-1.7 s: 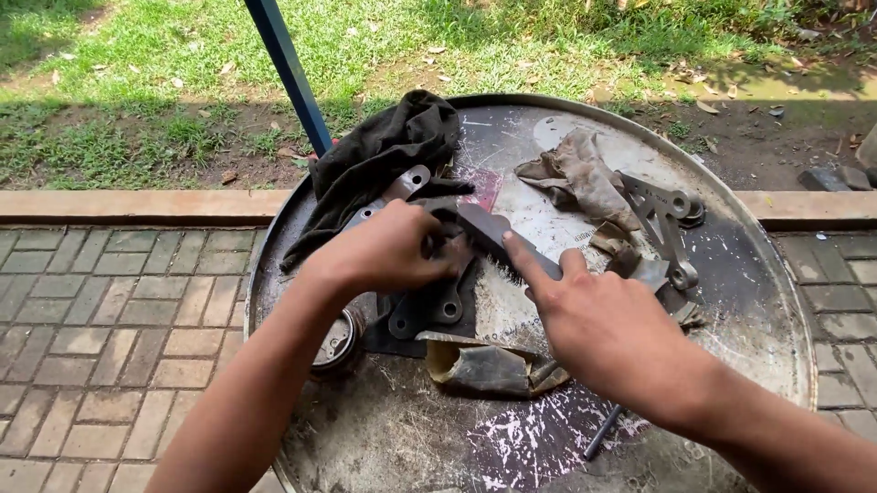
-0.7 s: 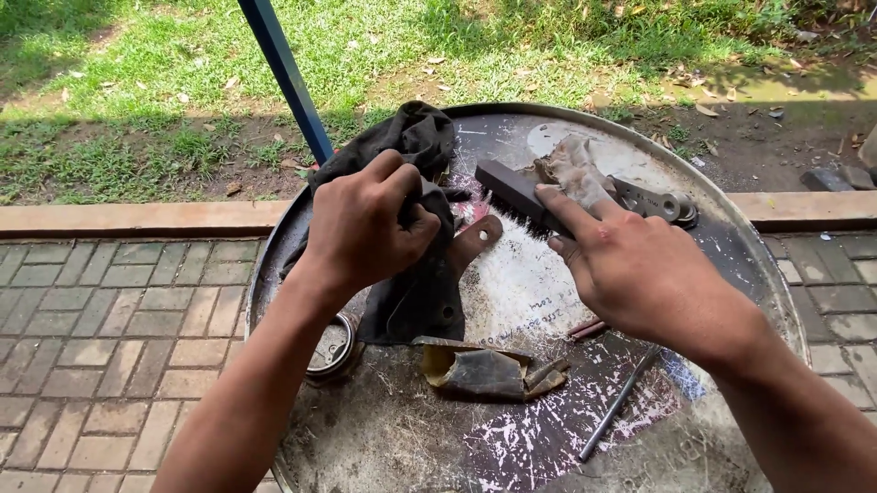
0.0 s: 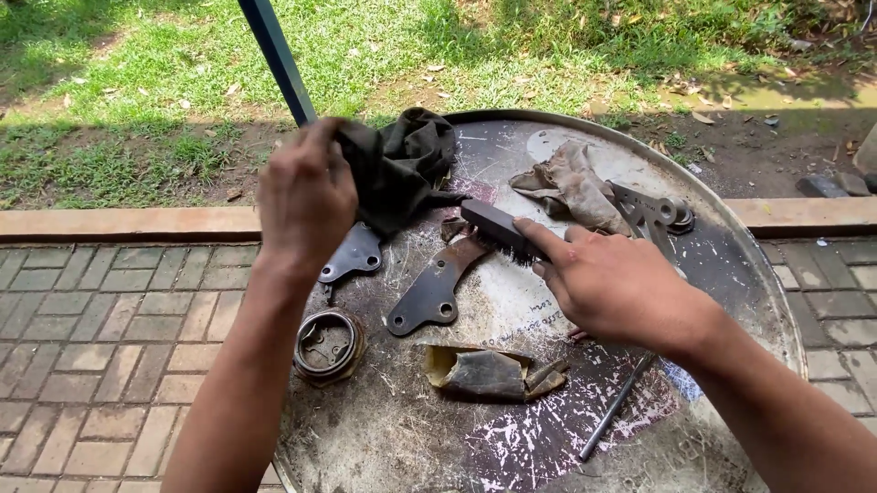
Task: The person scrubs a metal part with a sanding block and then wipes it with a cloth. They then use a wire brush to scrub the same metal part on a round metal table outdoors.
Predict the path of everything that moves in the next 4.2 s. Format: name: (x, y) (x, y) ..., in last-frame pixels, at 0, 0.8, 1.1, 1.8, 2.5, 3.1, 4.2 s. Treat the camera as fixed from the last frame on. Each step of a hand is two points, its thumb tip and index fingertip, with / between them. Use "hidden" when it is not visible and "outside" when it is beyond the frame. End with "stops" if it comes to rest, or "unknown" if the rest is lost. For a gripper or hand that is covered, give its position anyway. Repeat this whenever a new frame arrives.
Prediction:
black wire brush: (521, 241) (533, 244) (506, 237) (521, 240) (495, 245) (511, 196) (587, 220)
rusty flat metal bracket: (438, 282) (475, 259) (474, 264) (466, 263) (453, 272) (458, 256) (509, 241)
left hand: (334, 149)/(344, 124) (480, 277)/(450, 271) (484, 296)/(447, 301) (470, 293)/(450, 283) (479, 282)/(462, 275) (471, 287)/(445, 264) (517, 277)/(519, 257)
right hand: (538, 257)/(517, 215) (550, 262)/(521, 205) (531, 273)/(488, 217) (540, 277)/(511, 232) (520, 279)/(474, 225) (532, 225)/(513, 162) (592, 145)/(594, 186)

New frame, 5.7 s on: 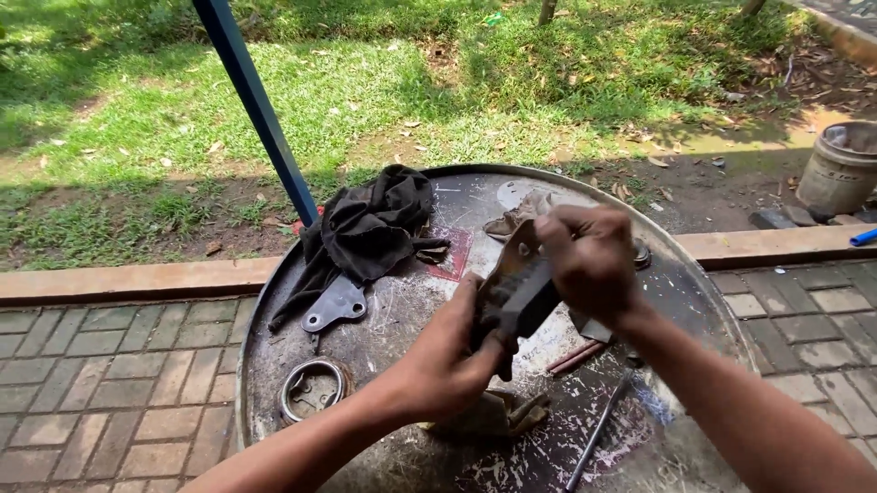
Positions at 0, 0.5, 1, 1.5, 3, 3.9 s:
black wire brush: (534, 290) (547, 262) (581, 230) (544, 286) (536, 298) (528, 315)
left hand: (509, 336)/(510, 319) (507, 332)/(511, 309) (509, 340)/(483, 270) (510, 343)/(514, 320) (509, 331)/(505, 307) (500, 345)/(506, 313)
right hand: (545, 215)/(549, 258) (561, 195)/(565, 239) (605, 161)/(604, 203) (555, 210)/(567, 256) (553, 221)/(563, 268) (539, 235)/(562, 284)

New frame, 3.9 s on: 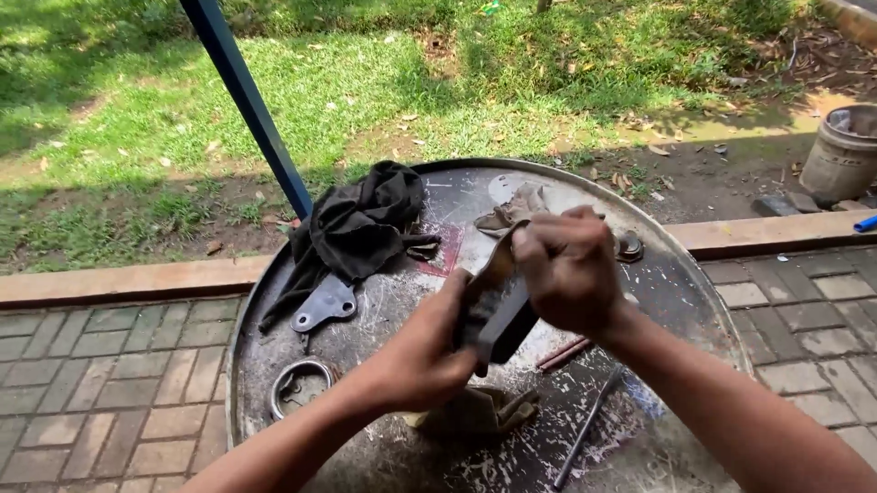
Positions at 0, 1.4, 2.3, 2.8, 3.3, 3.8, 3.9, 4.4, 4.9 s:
black wire brush: (513, 315) (565, 245) (559, 241) (553, 255) (595, 215) (571, 231) (567, 235) (575, 230) (565, 244)
rusty flat metal bracket: (480, 290) (492, 301) (483, 294) (487, 308) (474, 274) (469, 273) (468, 273) (457, 272) (486, 289)
dirty beige rag: (513, 212) (513, 212) (513, 212) (513, 212) (513, 212) (559, 190) (556, 194) (556, 196) (552, 209)
metal footpeg bracket: (628, 251) (628, 251) (628, 251) (628, 251) (628, 251) (624, 275) (622, 280) (615, 275) (612, 273)
left hand: (485, 345)/(490, 313) (493, 348)/(485, 336) (486, 338)/(487, 309) (491, 353)/(487, 333) (479, 322)/(488, 277) (475, 315)/(485, 282) (473, 318)/(483, 285) (458, 314)/(469, 281) (493, 328)/(487, 310)
right hand: (521, 234)/(546, 283) (586, 170)/(598, 224) (584, 168)/(593, 217) (573, 177)/(586, 226) (620, 150)/(637, 199) (581, 178)/(589, 213) (572, 180)/(583, 218) (582, 174)/(595, 218) (589, 177)/(585, 221)

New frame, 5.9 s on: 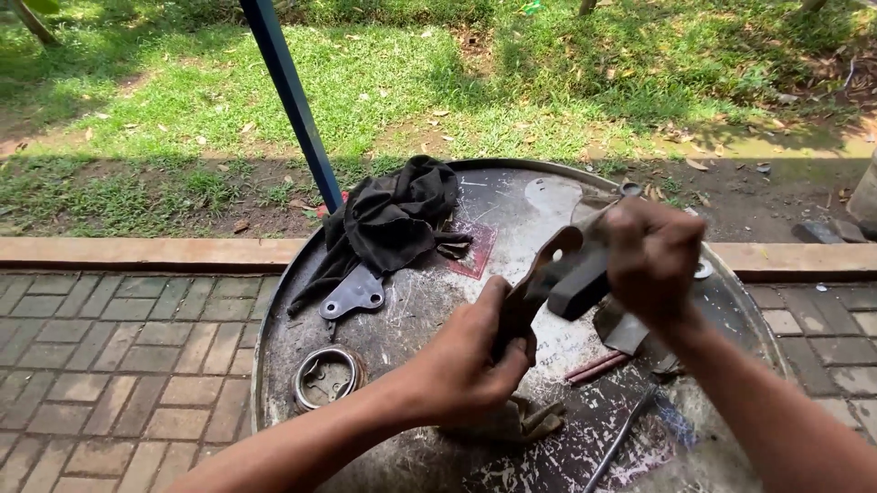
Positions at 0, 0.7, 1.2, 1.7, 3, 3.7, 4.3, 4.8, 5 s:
black wire brush: (589, 279) (620, 244) (621, 237) (616, 230) (594, 269) stops
rusty flat metal bracket: (523, 301) (524, 310) (526, 302) (510, 286) (449, 296) (450, 296) (466, 308) (452, 319) (449, 324)
small folded sandpaper piece: (547, 424) (547, 424) (547, 424) (547, 424) (547, 424) (544, 415) (534, 296) (481, 316) (472, 313)
left hand: (528, 347)/(525, 327) (528, 355)/(526, 332) (534, 349)/(525, 298) (515, 340)/(506, 275) (452, 327)/(451, 299) (452, 329)/(431, 305) (463, 337)/(451, 301) (447, 335)/(438, 315) (450, 333)/(445, 313)
right hand: (620, 205)/(599, 244) (664, 180)/(672, 216) (667, 164)/(659, 219) (647, 174)/(643, 225) (541, 228)/(568, 246) (558, 429)/(562, 415) (532, 309)/(524, 305) (480, 332)/(477, 324) (466, 326)/(466, 326)

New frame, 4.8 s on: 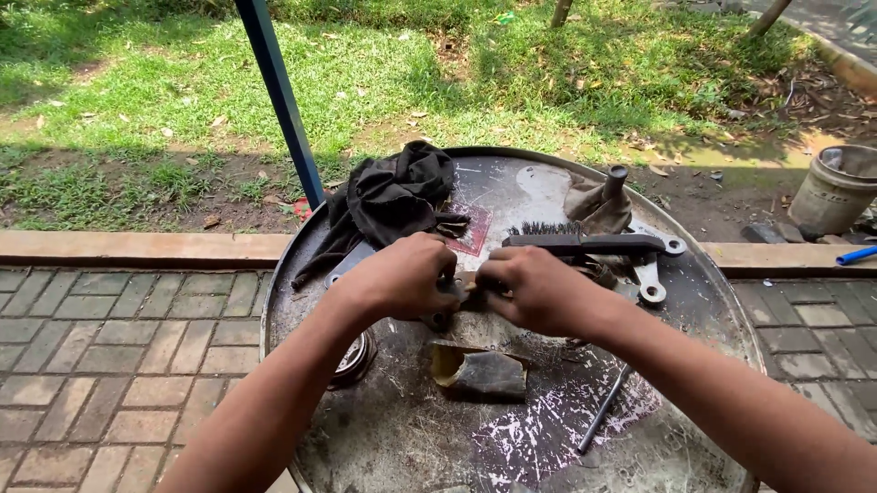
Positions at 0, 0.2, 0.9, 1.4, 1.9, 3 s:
small folded sandpaper piece: (486, 283) (477, 283) (472, 280) (479, 281) (499, 257) (499, 268)
left hand: (454, 302)/(443, 285) (456, 301)/(449, 284) (450, 301)/(444, 281) (449, 293)/(447, 276) (450, 292)/(430, 273) (475, 304)/(445, 297)
right hand: (485, 299)/(481, 293) (470, 295)/(470, 296) (466, 288)/(471, 285) (473, 292)/(474, 292) (490, 264)/(487, 261) (493, 274)/(493, 278)

